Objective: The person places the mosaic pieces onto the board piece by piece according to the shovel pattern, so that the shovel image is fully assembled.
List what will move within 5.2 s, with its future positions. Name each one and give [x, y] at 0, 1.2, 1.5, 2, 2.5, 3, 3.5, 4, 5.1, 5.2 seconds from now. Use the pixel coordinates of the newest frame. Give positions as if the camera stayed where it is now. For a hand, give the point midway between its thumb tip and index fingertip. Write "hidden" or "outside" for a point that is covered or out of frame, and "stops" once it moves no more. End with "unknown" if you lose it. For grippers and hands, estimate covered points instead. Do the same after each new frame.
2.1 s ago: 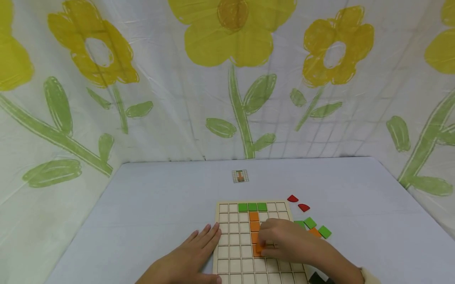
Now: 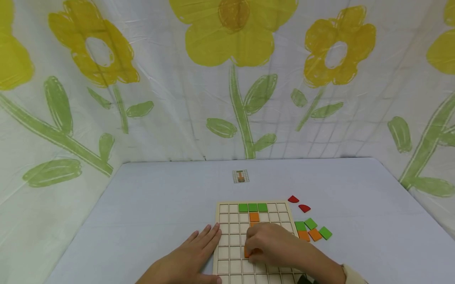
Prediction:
orange square tile: [315, 235] [315, 235] [315, 235] [315, 235] [315, 236] [320, 235] [316, 236] [308, 237] [288, 248] [285, 249]
right hand: [245, 261] [242, 260] [250, 257] [287, 245] [303, 239] [310, 239] [310, 242] [302, 243] [281, 253] [279, 253]

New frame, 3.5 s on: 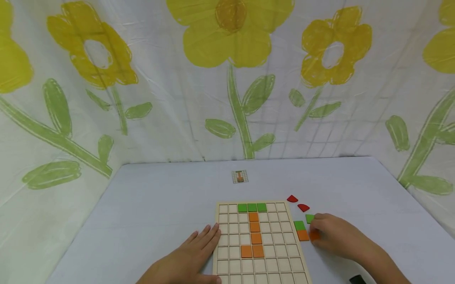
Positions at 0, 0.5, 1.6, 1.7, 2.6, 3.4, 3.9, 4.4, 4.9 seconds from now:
orange square tile: [315, 235] [307, 236] [287, 248] [285, 248] [269, 250] stops
right hand: [309, 241] [301, 242] [280, 253] [278, 253] [264, 256] [282, 246] [299, 243] stops

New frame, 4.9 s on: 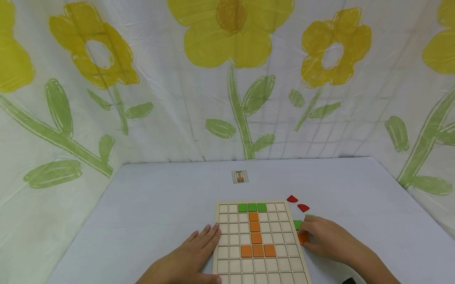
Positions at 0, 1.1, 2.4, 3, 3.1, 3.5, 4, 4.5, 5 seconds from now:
orange square tile: [303, 237] [294, 242] [280, 249] [272, 254] [270, 256] [260, 262] [260, 262] [260, 264] [259, 266]
right hand: [299, 243] [290, 247] [276, 254] [268, 260] [266, 262] [256, 267] [255, 268] [254, 270] [256, 272]

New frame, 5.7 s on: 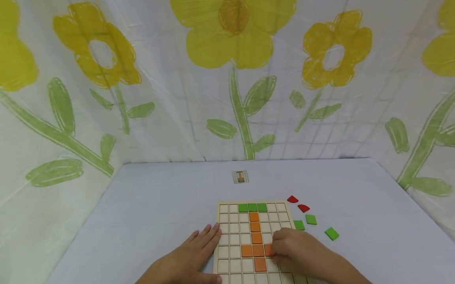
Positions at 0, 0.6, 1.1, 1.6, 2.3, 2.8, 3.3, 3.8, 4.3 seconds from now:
green square tile: [299, 225] [299, 225] [300, 226] [300, 225] [301, 229] [293, 233] [280, 245] [264, 259] [253, 266]
right hand: [271, 260] [298, 233] [298, 231] [298, 231] [298, 234] [291, 238] [277, 249] [261, 263] [252, 269]

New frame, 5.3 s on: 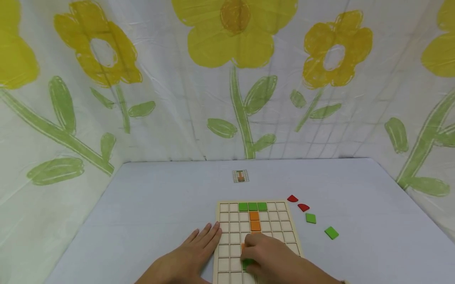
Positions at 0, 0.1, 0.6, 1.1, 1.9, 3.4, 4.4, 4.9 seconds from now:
green square tile: [311, 219] [311, 219] [311, 219] [311, 219] [310, 221] [295, 243] [273, 263] [271, 266]
right hand: [241, 268] [242, 269] [244, 279] [276, 254] [306, 226] [290, 248] [270, 267] [267, 269]

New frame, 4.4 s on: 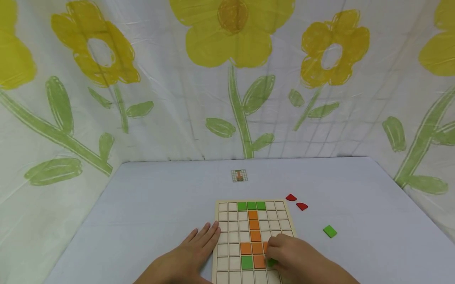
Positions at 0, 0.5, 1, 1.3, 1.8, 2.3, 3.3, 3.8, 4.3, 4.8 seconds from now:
green square tile: [330, 231] [330, 231] [327, 233] [326, 233] [317, 233] [294, 234] [259, 266] [259, 280] [260, 278] [261, 277]
right hand: [268, 266] [265, 268] [298, 246] [319, 238] [312, 235] [290, 236] [253, 266] outside outside [264, 258]

